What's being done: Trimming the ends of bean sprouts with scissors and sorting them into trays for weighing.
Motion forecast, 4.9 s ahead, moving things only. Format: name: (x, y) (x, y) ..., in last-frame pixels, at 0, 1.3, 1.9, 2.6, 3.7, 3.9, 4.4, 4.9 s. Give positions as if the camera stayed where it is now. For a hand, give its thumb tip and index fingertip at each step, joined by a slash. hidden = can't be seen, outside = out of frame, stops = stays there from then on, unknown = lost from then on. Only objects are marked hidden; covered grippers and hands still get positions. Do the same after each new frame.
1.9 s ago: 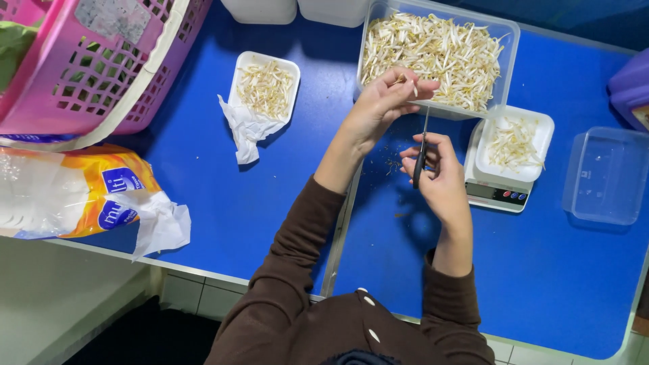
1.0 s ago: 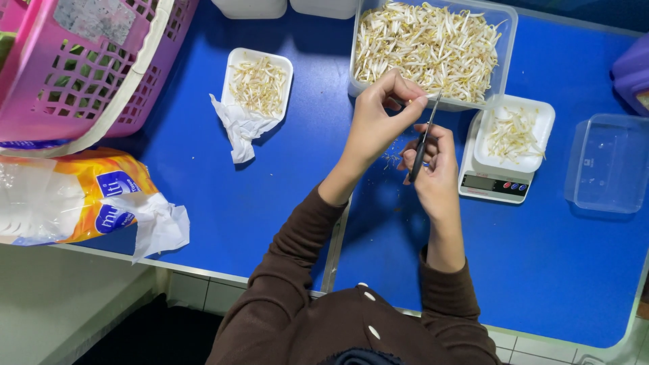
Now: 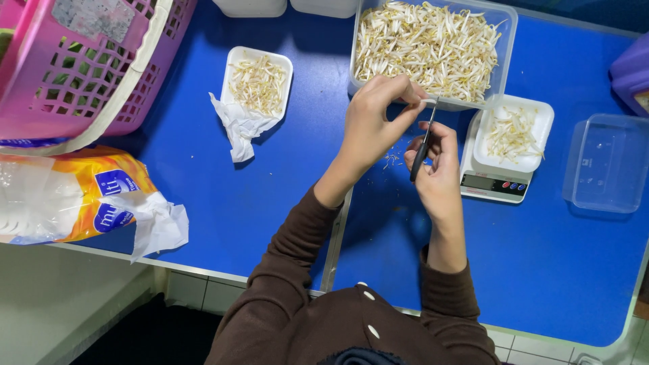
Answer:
black-handled scissors: (426, 138) (425, 138) (424, 135) (418, 139) (414, 141) (421, 141) (417, 148) (437, 146)
single bean sprout: (429, 100) (428, 103) (414, 114) (397, 98) (416, 98) (415, 98) (419, 102) (415, 94)
left hand: (422, 109)/(415, 107) (422, 109)/(411, 110) (404, 120)/(401, 112) (370, 91)/(387, 94) (407, 95)/(408, 103) (409, 99)/(408, 98) (413, 102)/(412, 102) (411, 96)/(411, 94)
right hand: (408, 147)/(423, 126) (406, 148)/(420, 127) (407, 145)/(434, 121) (406, 154)/(427, 124) (404, 159)/(419, 134) (406, 151)/(427, 130) (408, 158)/(438, 121) (419, 155)/(453, 127)

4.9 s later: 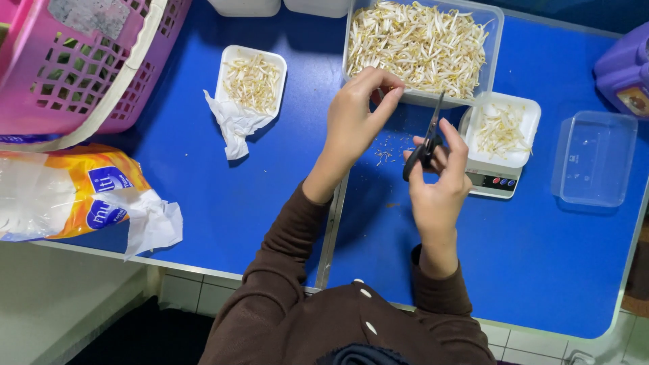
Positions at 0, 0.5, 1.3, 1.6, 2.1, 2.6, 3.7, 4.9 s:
black-handled scissors: (429, 140) (443, 159) (418, 162) (403, 168) (406, 166) (406, 164) (400, 163) (398, 172)
left hand: (403, 91)/(403, 89) (517, 144)/(524, 139) (399, 39)/(398, 31) (423, 38)/(412, 38) (436, 36)/(435, 36) (446, 41)/(448, 39) (427, 28)/(422, 32) (386, 138)/(402, 106)
right hand: (411, 149)/(444, 121) (420, 173)/(453, 145) (409, 175)/(426, 152) (398, 182)/(407, 160) (400, 178)/(410, 156) (399, 174)/(410, 154) (395, 176)/(402, 155) (390, 180)/(402, 162)

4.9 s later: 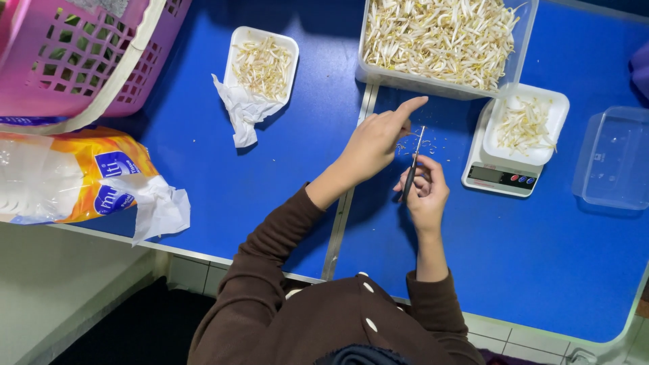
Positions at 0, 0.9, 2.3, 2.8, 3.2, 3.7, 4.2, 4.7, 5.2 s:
black-handled scissors: (413, 166) (411, 167) (418, 170) (419, 170) (420, 175) (423, 187) (472, 175) (490, 192) (490, 190)
single bean sprout: (414, 133) (410, 124) (417, 140) (415, 140) (435, 133) hidden hidden hidden hidden
left hand: (403, 130)/(422, 98) (399, 125)/(416, 96) (409, 141)/(427, 116) (407, 140)/(426, 114) (429, 133)/(446, 108) (519, 105)/(553, 100) (409, 59)/(417, 50) (375, 66)/(367, 40) (375, 66)/(369, 42)
right hand: (404, 175)/(417, 156) (399, 181)/(412, 159) (423, 182)/(413, 163) (422, 178)/(415, 159) (421, 175)/(413, 161) (424, 176)/(413, 166) (454, 183)/(484, 169) (461, 204)/(500, 190) (463, 205)/(499, 189)

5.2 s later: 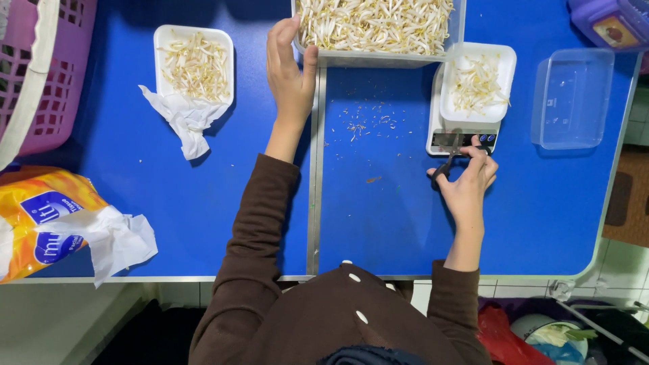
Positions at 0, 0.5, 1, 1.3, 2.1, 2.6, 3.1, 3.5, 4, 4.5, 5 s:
black-handled scissors: (453, 154) (453, 155) (412, 149) (398, 142) (402, 138) (431, 151) (431, 148) stops
white foam tray of sprouts: (478, 83) (478, 83) (478, 83) (478, 83) (478, 83) (478, 78) (491, 70) (502, 66) (496, 70) (487, 75) (483, 76)
left hand: (311, 47)/(299, 21) (311, 46)/(298, 19) (312, 44)/(299, 18) (313, 46)/(300, 19) (312, 45)/(299, 19) (449, 90)/(433, 103) (468, 81)/(451, 95) (472, 78)/(453, 93) (466, 83)/(448, 95) (457, 88)/(448, 102) (453, 89)/(445, 102)
right hand: (431, 173)/(462, 152) (429, 173)/(460, 154) (395, 162)/(420, 145) (382, 155)/(406, 137) (386, 153)/(411, 135) (405, 155)/(442, 147) (412, 150)/(442, 144) (411, 150)/(441, 143) (410, 149)/(441, 142) (405, 150)/(440, 141) (405, 149)/(440, 140)

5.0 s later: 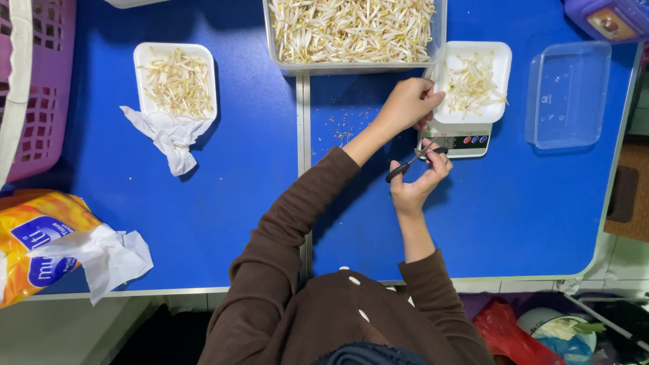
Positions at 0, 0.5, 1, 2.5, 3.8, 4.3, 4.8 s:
black-handled scissors: (417, 157) (417, 156) (417, 156) (476, 159) stops
left hand: (440, 98)/(433, 111) (440, 95)/(428, 113) (438, 92)/(425, 112) (299, 112)/(297, 132) stops
right hand: (391, 162)/(428, 152) (392, 162)/(427, 152) (391, 161)/(426, 151) (449, 162)/(500, 146) (446, 156)/(489, 143) (448, 157)/(491, 142) (451, 157)/(488, 147)

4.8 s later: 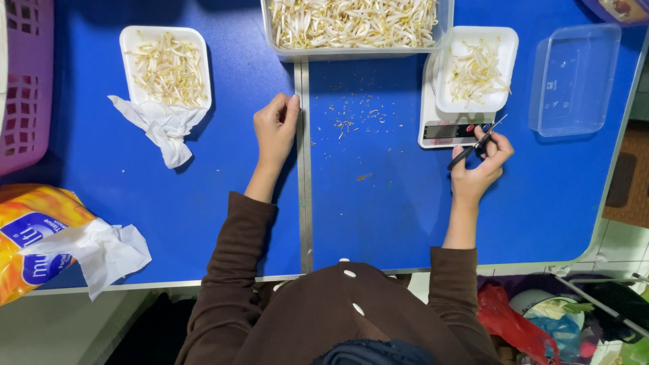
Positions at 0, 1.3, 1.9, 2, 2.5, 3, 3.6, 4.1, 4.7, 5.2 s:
black-handled scissors: (479, 142) (541, 114) (534, 101) (541, 100) (538, 101) (530, 95) (532, 100) (533, 96) (530, 104) (529, 104)
right hand: (453, 145)/(492, 135) (515, 108)/(548, 111) (504, 103)/(526, 97) (512, 102)/(535, 96) (512, 107)/(535, 98) (503, 103)/(525, 92) (509, 96)/(529, 97) (510, 93)/(530, 93) (504, 103)/(527, 99) (508, 99)/(527, 102)

